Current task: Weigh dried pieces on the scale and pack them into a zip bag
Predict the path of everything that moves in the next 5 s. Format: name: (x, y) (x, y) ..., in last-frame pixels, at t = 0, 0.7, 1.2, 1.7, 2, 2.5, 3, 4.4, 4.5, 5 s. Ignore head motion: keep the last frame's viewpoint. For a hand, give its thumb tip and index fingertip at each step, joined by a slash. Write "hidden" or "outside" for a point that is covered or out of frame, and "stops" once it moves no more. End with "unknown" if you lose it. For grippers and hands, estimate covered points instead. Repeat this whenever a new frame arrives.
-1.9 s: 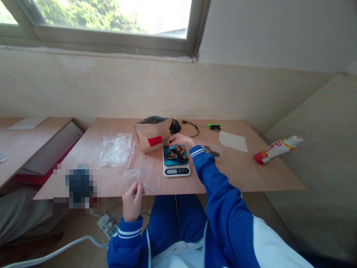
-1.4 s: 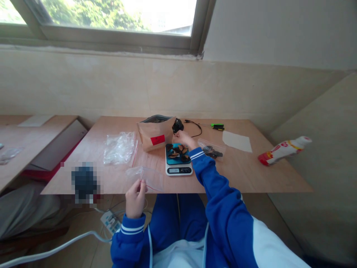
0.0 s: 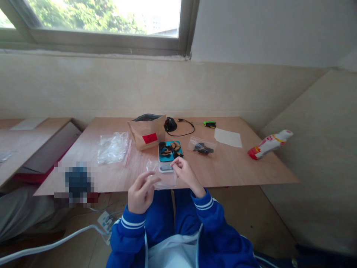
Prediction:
clear zip bag with red seal: (160, 175) (153, 158) (152, 156) (160, 152) (162, 157) (165, 163) (164, 160) (161, 158) (162, 159) (163, 161)
bunch of dried peel pieces: (170, 150) (169, 150) (172, 149) (166, 139) (166, 146) (167, 154) (163, 152) (161, 156) (161, 157) (163, 160)
left hand: (151, 183)/(157, 180) (152, 165)/(154, 163) (152, 161)/(153, 160) (165, 156)/(167, 154) (166, 159)/(167, 158) (169, 165)/(170, 164) (167, 164)/(168, 162) (160, 163)/(161, 159) (161, 164)/(162, 160) (162, 166)/(163, 162)
right hand: (172, 165)/(172, 166) (167, 159)/(165, 148) (169, 151)/(171, 149) (166, 130)/(166, 135) (162, 146)/(165, 149) (162, 160)/(159, 157) (155, 154)/(156, 154) (167, 146)/(165, 146) (171, 139)/(169, 138) (169, 167)/(169, 152)

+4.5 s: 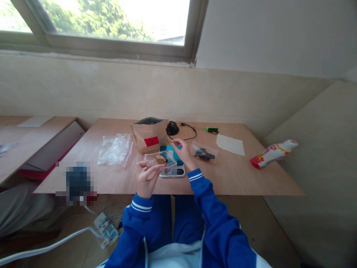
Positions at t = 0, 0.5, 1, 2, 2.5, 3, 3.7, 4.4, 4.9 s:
clear zip bag with red seal: (162, 163) (164, 165) (170, 174) (176, 178) (179, 178) (181, 179) (174, 178) (170, 177) (167, 179)
bunch of dried peel pieces: (162, 161) (163, 164) (169, 177) (175, 179) (178, 179) (180, 181) (174, 180) (169, 181) (167, 182)
left hand: (161, 168)/(162, 164) (162, 171)/(163, 166) (151, 169)/(155, 172) (154, 162)/(154, 165) (154, 164)/(154, 168) (157, 166)/(157, 167) (159, 170)/(156, 170) (164, 172)/(162, 170) (161, 177)/(161, 174)
right hand: (172, 144)/(171, 142) (169, 172)/(169, 156) (187, 166)/(179, 170) (202, 165)/(194, 166) (205, 166)/(197, 166) (209, 168)/(203, 171) (193, 168)/(190, 168) (173, 173)/(173, 166) (172, 172)/(172, 174)

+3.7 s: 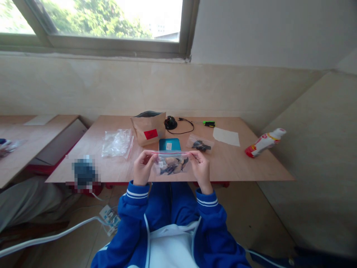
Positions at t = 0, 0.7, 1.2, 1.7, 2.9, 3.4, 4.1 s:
clear zip bag with red seal: (172, 163) (168, 164) (164, 166) (164, 166) (164, 165) (162, 164) (167, 158)
right hand: (189, 153)/(186, 155) (170, 158)/(170, 153) (170, 157)/(170, 160) (167, 156)/(167, 158) (168, 153)/(166, 159) (172, 155)/(168, 159) (182, 153)/(179, 157)

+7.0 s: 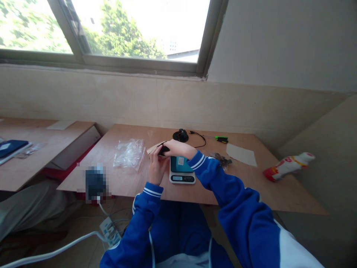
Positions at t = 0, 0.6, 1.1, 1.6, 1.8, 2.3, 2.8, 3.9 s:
brown paper pouch with red label: (156, 151) (165, 146) (163, 139) stops
bunch of dried peel pieces: hidden (172, 137) (183, 155) (183, 158) (183, 158) (185, 155) (181, 157) (182, 158)
left hand: (168, 158)/(162, 146) (165, 150)/(161, 138) (158, 134)/(158, 133) (159, 135)/(158, 134) (158, 134)/(158, 133) (158, 135)/(158, 134) stops

